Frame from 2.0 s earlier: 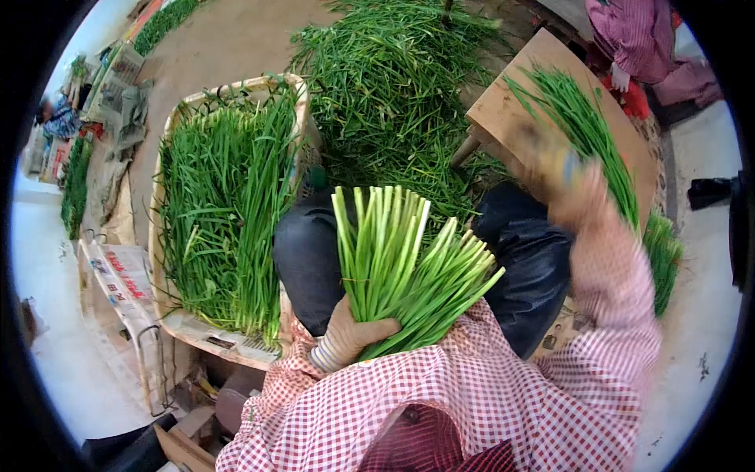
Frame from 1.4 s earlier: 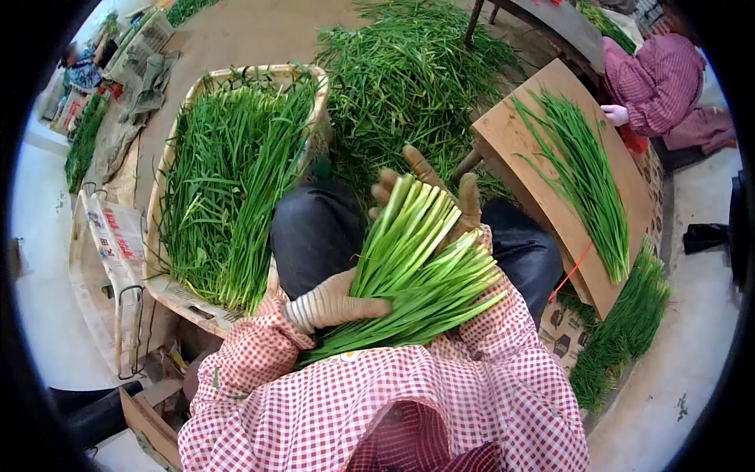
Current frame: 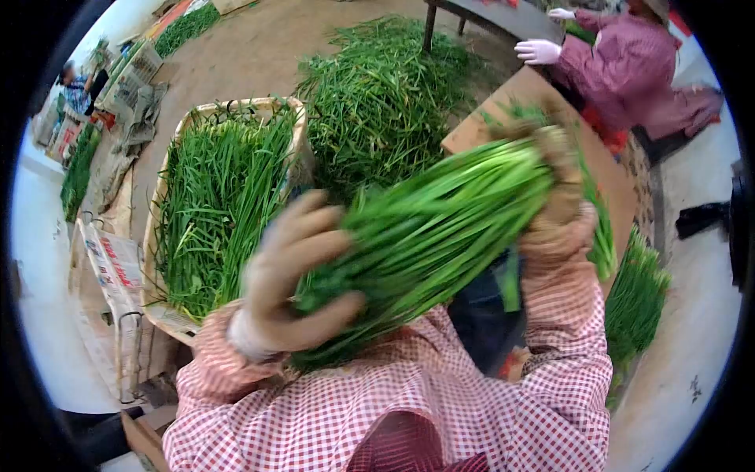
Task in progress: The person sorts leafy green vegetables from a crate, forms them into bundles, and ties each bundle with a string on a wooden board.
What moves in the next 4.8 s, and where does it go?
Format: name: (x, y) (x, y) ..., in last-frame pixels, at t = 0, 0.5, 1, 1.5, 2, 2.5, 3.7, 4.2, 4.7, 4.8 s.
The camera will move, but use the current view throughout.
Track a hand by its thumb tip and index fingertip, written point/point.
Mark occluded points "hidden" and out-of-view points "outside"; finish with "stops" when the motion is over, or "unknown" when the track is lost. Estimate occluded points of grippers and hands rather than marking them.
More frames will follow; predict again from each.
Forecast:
bunch of green chives: (431, 236) (403, 122) (327, 181) (317, 185) (344, 104) (364, 156) (501, 241) (459, 105) (520, 208) (573, 190)
left hand: (344, 295)/(342, 231) (435, 356)/(465, 285) (337, 220)/(425, 235) (313, 226)/(377, 196) (405, 201)/(414, 156) (417, 195)/(421, 178) (285, 102)/(280, 93) (475, 239)/(505, 224) (518, 161)/(539, 163) (539, 118)/(558, 120)
right hand: (547, 135)/(514, 122) (460, 31)/(482, 2) (358, 185)/(347, 149) (336, 366)/(307, 349) (393, 258)/(428, 160) (438, 257)/(448, 180) (558, 292)/(552, 246) (524, 218)/(499, 147) (548, 299)/(557, 256) (582, 279)/(598, 233)

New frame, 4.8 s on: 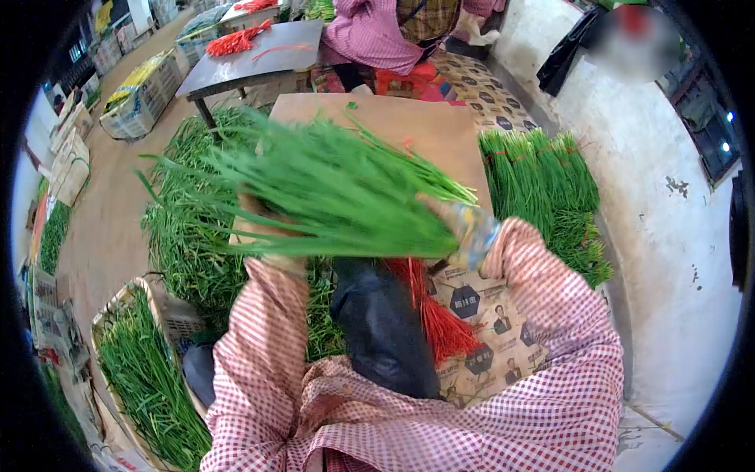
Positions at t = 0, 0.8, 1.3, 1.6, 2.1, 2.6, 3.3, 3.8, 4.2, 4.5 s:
bunch of green chives: (336, 198) (361, 173) (377, 177) (382, 175) (371, 176) (362, 178) (364, 187) (355, 189) (353, 191) (346, 192)
red tying string: (409, 241) (409, 241) (409, 241) (409, 241) (409, 241) (409, 241) (409, 241) (405, 177) (429, 180) (408, 243)
left hand: (240, 181)/(273, 153) (424, 229)/(452, 177) (408, 218)/(415, 164) (408, 218)/(416, 161) (407, 217)/(410, 163) (407, 221)/(406, 166) (414, 228)/(410, 170) (412, 226)/(413, 177) (415, 225)/(411, 180) (414, 222)/(413, 171)
right hand: (437, 251)/(410, 202) (459, 219)/(428, 181) (469, 215)/(455, 169) (494, 186)/(495, 167) (438, 181)/(449, 149) (432, 223)/(423, 168) (434, 223)/(423, 179) (395, 155)/(407, 149) (442, 161)/(444, 156) (420, 197)/(418, 191)

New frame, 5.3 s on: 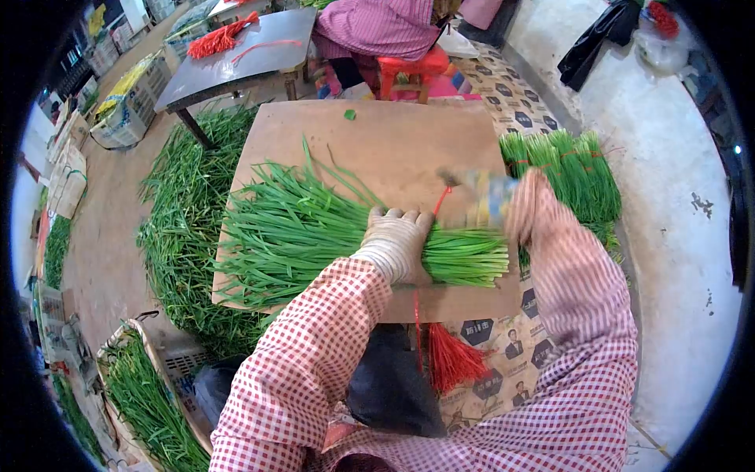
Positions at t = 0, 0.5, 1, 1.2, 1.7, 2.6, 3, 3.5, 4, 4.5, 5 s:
bunch of green chives: (360, 240) (357, 223) (356, 229) (353, 228) (353, 232) (371, 233) (359, 235) (352, 231) (359, 231) (357, 230) (238, 301)
red tying string: (441, 203) (448, 190) (441, 197) (443, 202) (430, 259) (440, 232) (446, 255) (447, 234) (440, 236) (437, 261) (423, 262)
left hand: (425, 281)/(422, 220) (428, 276)/(431, 214) (429, 277)/(426, 215) (429, 279)/(426, 217) (426, 279)/(437, 217) (425, 276)/(432, 212) (431, 285)/(430, 212) (430, 282)/(428, 217) (429, 278)/(427, 214) (427, 276)/(433, 212) (311, 416)/(313, 395)
right hand: (446, 224)/(444, 177) (447, 279)/(452, 212) (433, 179)/(449, 169) (435, 177)/(441, 172) (433, 260)/(430, 239) (438, 321)/(443, 304) (450, 283)/(460, 227) (455, 247)/(459, 191) (435, 210)/(441, 201) (445, 295)/(447, 293) (449, 249)/(447, 227)

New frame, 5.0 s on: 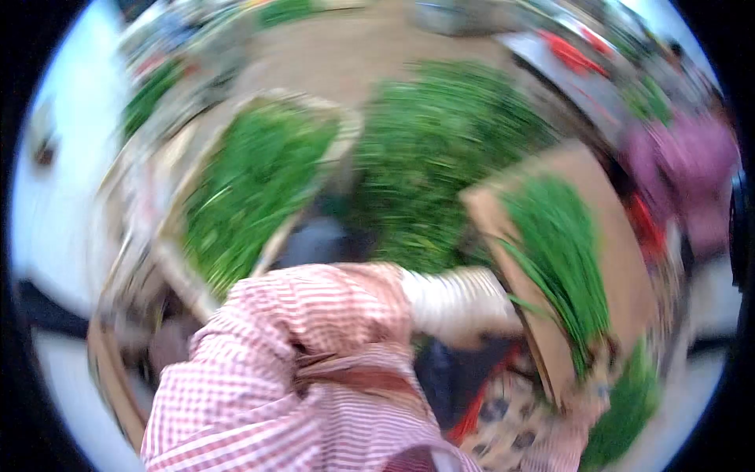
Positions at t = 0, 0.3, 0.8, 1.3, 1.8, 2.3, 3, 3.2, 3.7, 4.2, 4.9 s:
bunch of green chives: hidden hidden (235, 251) (245, 253) (249, 253) (268, 248) (277, 238) (272, 230) (268, 231) (271, 231) (243, 239)
left hand: (478, 339)/(503, 329) (330, 369)/(340, 354) (234, 334)/(230, 324) (229, 327)/(224, 315) (216, 307)/(212, 300) (229, 257)/(222, 254) (213, 266)/(208, 256) (194, 192)/(200, 186) (212, 225)/(209, 210) (235, 294)/(227, 270) (225, 285)/(230, 270)
right hand: (600, 343)/(607, 333) (398, 240)/(400, 219) (240, 266)/(220, 243) (252, 265)/(235, 250) (258, 265)/(239, 252) (258, 262)/(259, 257) (240, 264)/(248, 260) (234, 260)/(242, 256) (235, 261)/(240, 255) (236, 263)/(238, 251) (230, 262)/(214, 238)

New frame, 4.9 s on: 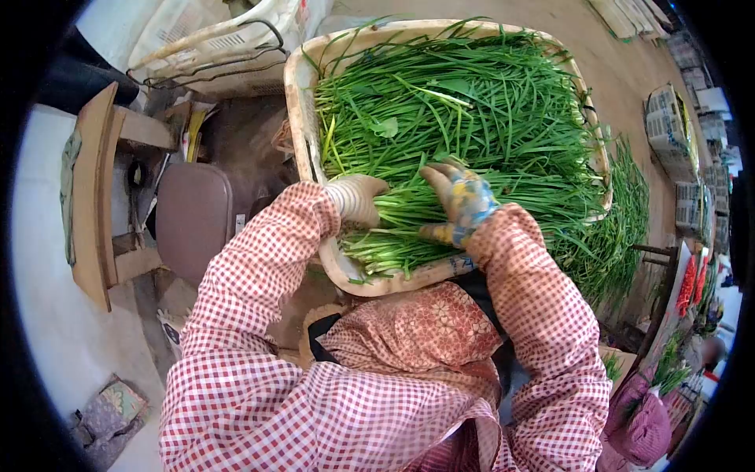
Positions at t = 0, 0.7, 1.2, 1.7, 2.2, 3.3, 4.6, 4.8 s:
bunch of green chives: (460, 210) (476, 198) (457, 201) (427, 196) (412, 192) (456, 182) (486, 176) (488, 175)
left hand: (377, 225)/(383, 194) (361, 193)/(347, 148) (387, 238)/(372, 208) (400, 254)/(391, 237) (398, 259)/(389, 242) (378, 247)/(359, 208) (393, 198)/(385, 180) (415, 213)/(386, 151)
right hand: (426, 227)/(425, 167) (440, 220)/(433, 188) (417, 225)/(415, 192) (402, 231)/(388, 185) (393, 214)/(388, 192) (437, 196)/(437, 162) (466, 183)/(460, 149) (462, 188)/(456, 155)

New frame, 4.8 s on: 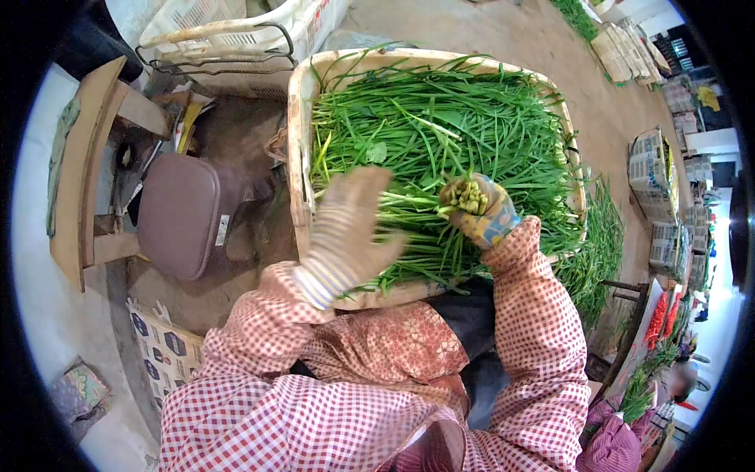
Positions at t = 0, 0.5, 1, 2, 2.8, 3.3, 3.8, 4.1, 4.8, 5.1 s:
bunch of green chives: (470, 206) (530, 211) (707, 330) (561, 399) (628, 426) (631, 394) (545, 388) (494, 402) (476, 389) (479, 384)
left hand: (399, 235)/(378, 173) (425, 269)/(423, 200) (419, 270)/(417, 199) (583, 372)/(581, 382) (587, 441)/(606, 428) (596, 408)/(588, 399) (526, 416)/(528, 400) (434, 420)/(467, 400) (429, 431)/(445, 406) (414, 420)/(431, 391)
right hand: (444, 216)/(442, 184) (531, 177)/(536, 163) unknown

